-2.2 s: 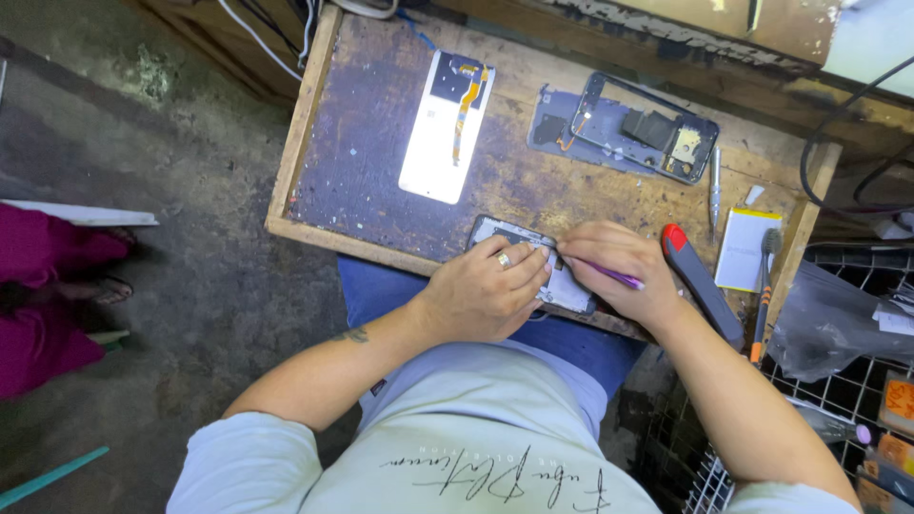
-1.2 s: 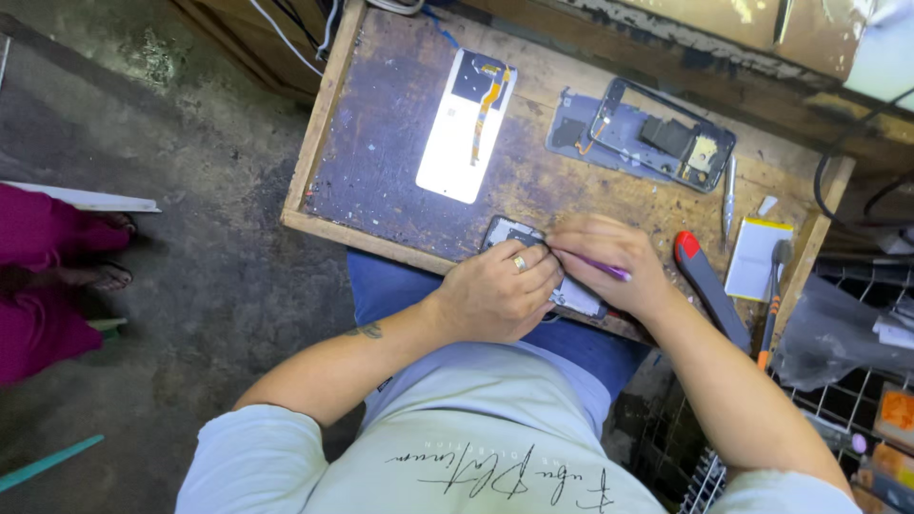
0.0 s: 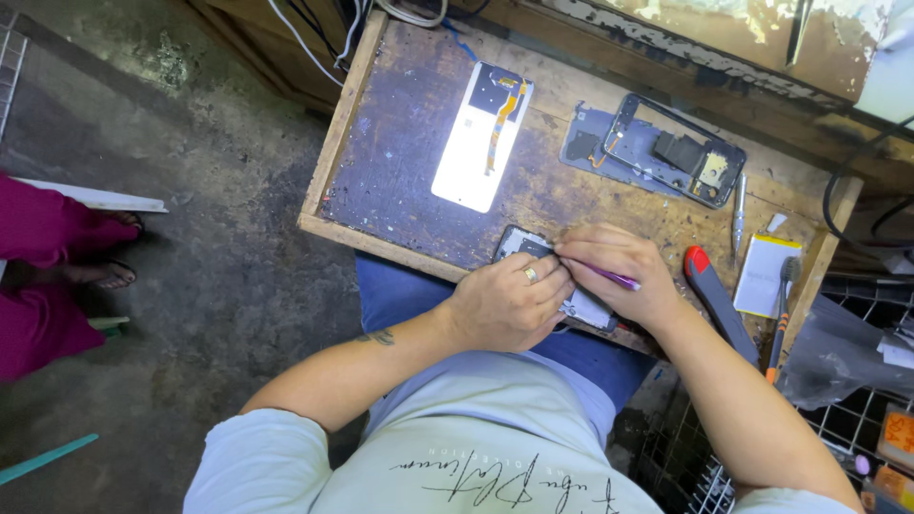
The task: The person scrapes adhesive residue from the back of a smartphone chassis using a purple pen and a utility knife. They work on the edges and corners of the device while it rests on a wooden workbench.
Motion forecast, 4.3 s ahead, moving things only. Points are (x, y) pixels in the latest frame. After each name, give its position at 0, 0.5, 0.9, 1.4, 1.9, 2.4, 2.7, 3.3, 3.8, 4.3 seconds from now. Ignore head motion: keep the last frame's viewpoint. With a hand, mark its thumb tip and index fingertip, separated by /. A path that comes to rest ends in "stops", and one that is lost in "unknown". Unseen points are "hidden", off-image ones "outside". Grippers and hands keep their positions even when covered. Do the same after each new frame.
purple pen-shaped scraping tool: (601, 271) (583, 263) (584, 261) (587, 267) (584, 265) (575, 261) (574, 260) (645, 254) (675, 298) (657, 318)
right hand: (564, 259)/(558, 246) (553, 259)/(545, 243) (556, 256)/(546, 242) (556, 258)/(547, 246) (553, 257)/(545, 243) (547, 256)/(539, 240) (546, 256)/(538, 240) (608, 241)/(606, 224) (637, 281)/(640, 259) (627, 306)/(620, 287)

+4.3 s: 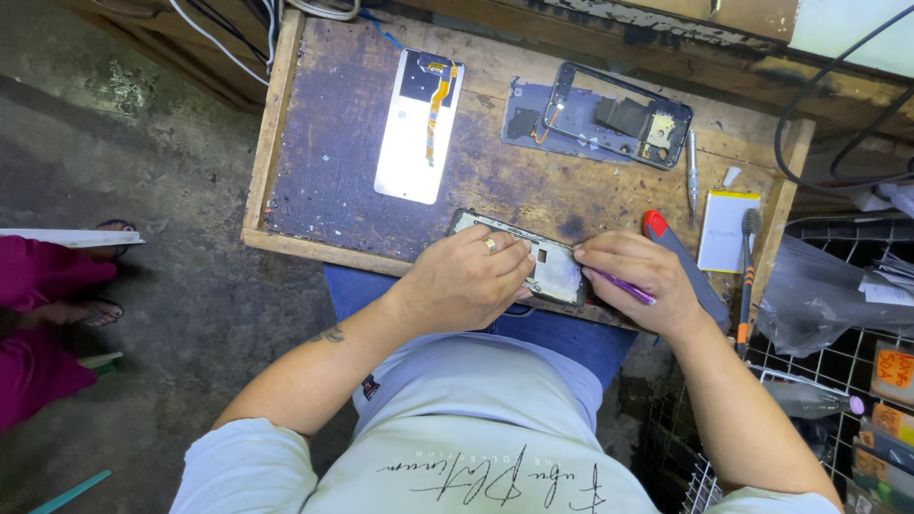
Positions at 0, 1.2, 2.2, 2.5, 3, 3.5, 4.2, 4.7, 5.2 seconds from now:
purple pen-shaped scraping tool: (620, 283) (619, 283) (617, 279) (608, 275) (612, 278) (621, 277) (611, 276) (604, 271) (604, 273)
right hand: (590, 276)/(580, 257) (582, 270)/(578, 257) (581, 268)/(576, 255) (571, 266)/(567, 253) (577, 268)/(573, 256) (583, 266)/(578, 254) (576, 265)/(570, 253) (569, 264)/(562, 251) (567, 265)/(562, 252)

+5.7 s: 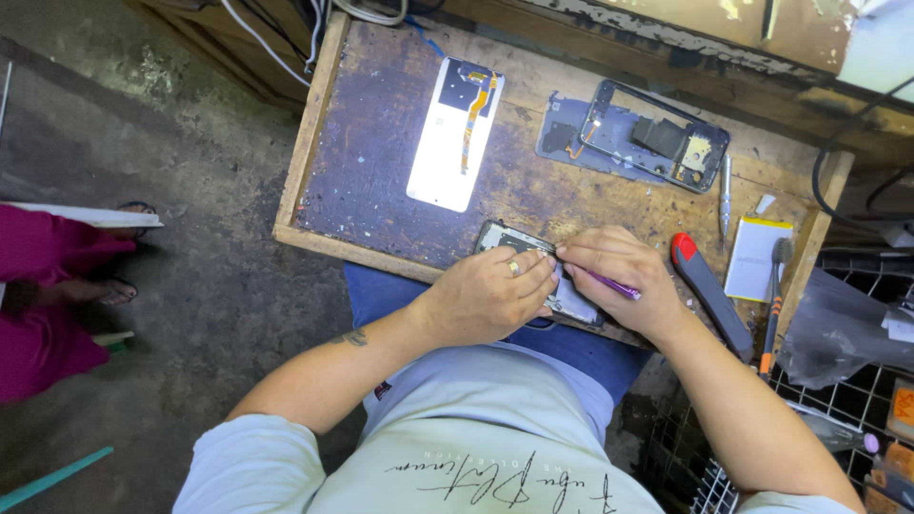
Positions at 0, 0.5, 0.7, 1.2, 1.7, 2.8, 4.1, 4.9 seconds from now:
purple pen-shaped scraping tool: (603, 278) (560, 254) (554, 251) (566, 240) (685, 243) (638, 299) (592, 282) (591, 283)
smartphone chassis with silver plate: (540, 273) (540, 270) (540, 270) (539, 271) (545, 273) (540, 269) hidden (569, 294)
left hand: (542, 310)/(552, 275) (538, 309)/(549, 277) (540, 307)/(550, 276) (541, 308)/(550, 275) (540, 309)/(552, 278) (382, 272)/(349, 275) unknown
right hand: (570, 268)/(561, 248) (536, 254)/(524, 234) (531, 251)/(520, 232) (531, 238)/(523, 222) (641, 223)/(633, 200) (609, 303)/(604, 277) (562, 279)/(562, 264) (556, 274)/(559, 261)

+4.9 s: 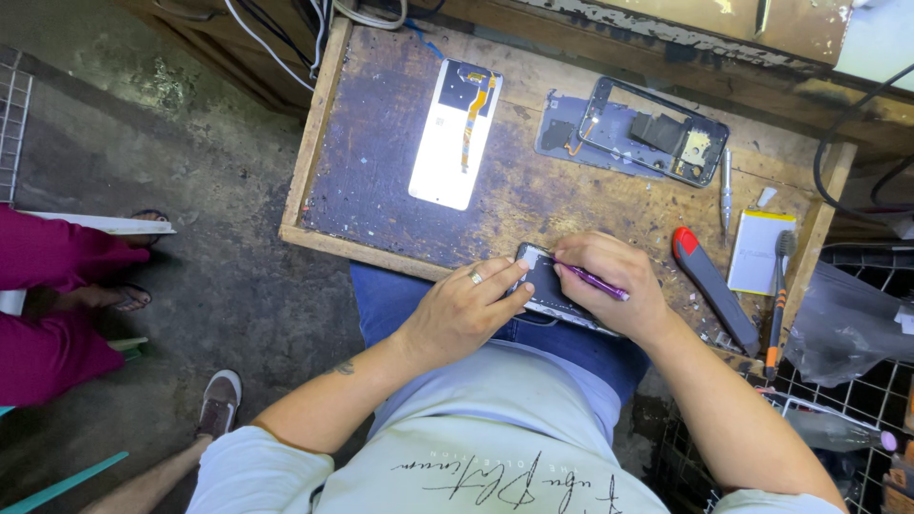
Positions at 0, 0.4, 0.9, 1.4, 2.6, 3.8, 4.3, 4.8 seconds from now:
purple pen-shaped scraping tool: (591, 278) (583, 270) (599, 258) (606, 260) (585, 261) (637, 288) (635, 326) (614, 316)
smartphone chassis with silver plate: (570, 290) (570, 289) (574, 290) (572, 291) (572, 291) (561, 283) (540, 278) (539, 280)
left hand: (513, 312)/(525, 287) (515, 311)/(525, 287) (518, 314)/(523, 281) (518, 252)/(514, 248) (510, 310)/(511, 272) (558, 251)/(558, 220) (573, 294)/(576, 228) (575, 295)/(570, 230)
right hand: (557, 270)/(559, 258) (551, 266)/(550, 254) (564, 257)/(563, 247) (568, 259)/(568, 250) (556, 263)/(550, 247) (594, 279)/(605, 265) (619, 295)/(632, 278) (600, 289)/(614, 277)

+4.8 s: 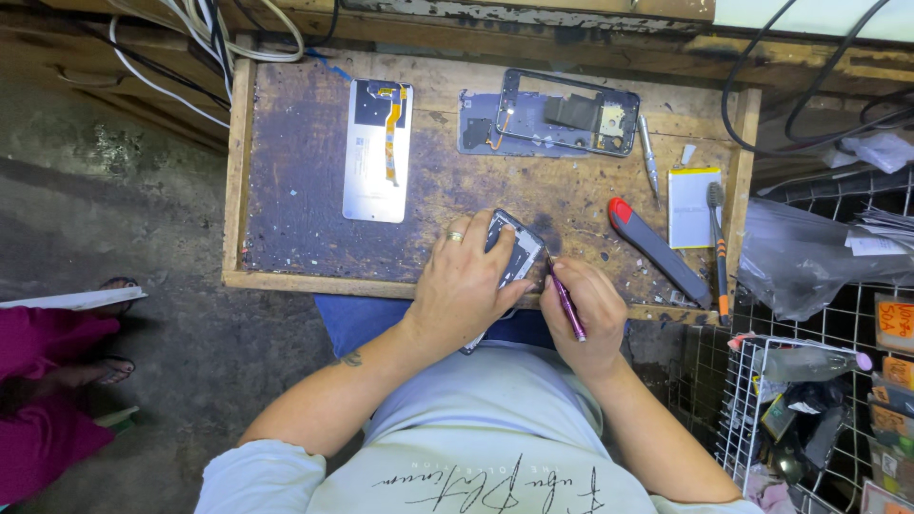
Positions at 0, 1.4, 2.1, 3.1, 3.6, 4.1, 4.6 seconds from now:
purple pen-shaped scraping tool: (567, 303) (587, 285) (586, 289) (587, 286) (589, 289) (584, 282) (582, 278)

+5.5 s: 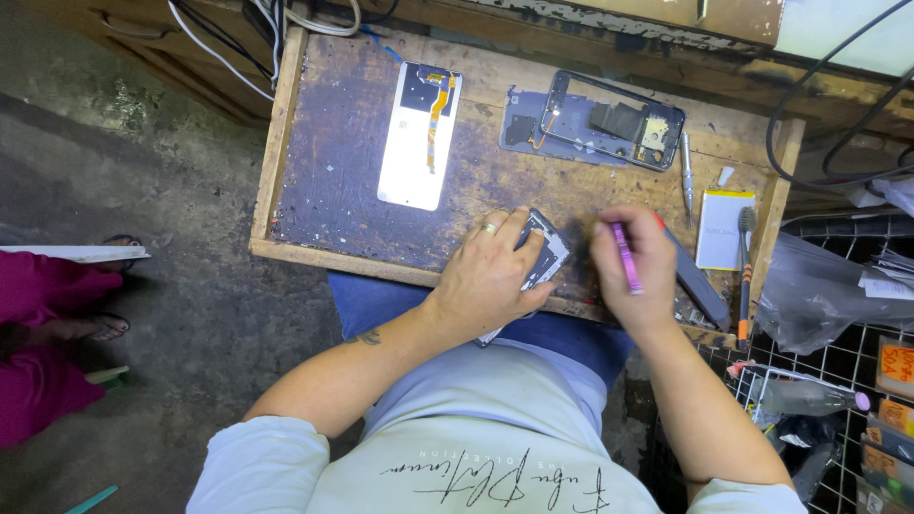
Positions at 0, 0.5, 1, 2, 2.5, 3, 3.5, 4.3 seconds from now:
purple pen-shaped scraping tool: (626, 256) (611, 321) (595, 333) (590, 335) (585, 331) (590, 333) (587, 338) (594, 299)
left hand: (550, 287)/(536, 230) (525, 303)/(536, 257) stops
right hand: (601, 230)/(608, 221) (585, 297)/(587, 274) (572, 306)/(579, 291) (569, 301)/(576, 291) (566, 301)/(574, 290) (567, 297)/(575, 287) (565, 297)/(574, 286) (579, 266)/(589, 261)

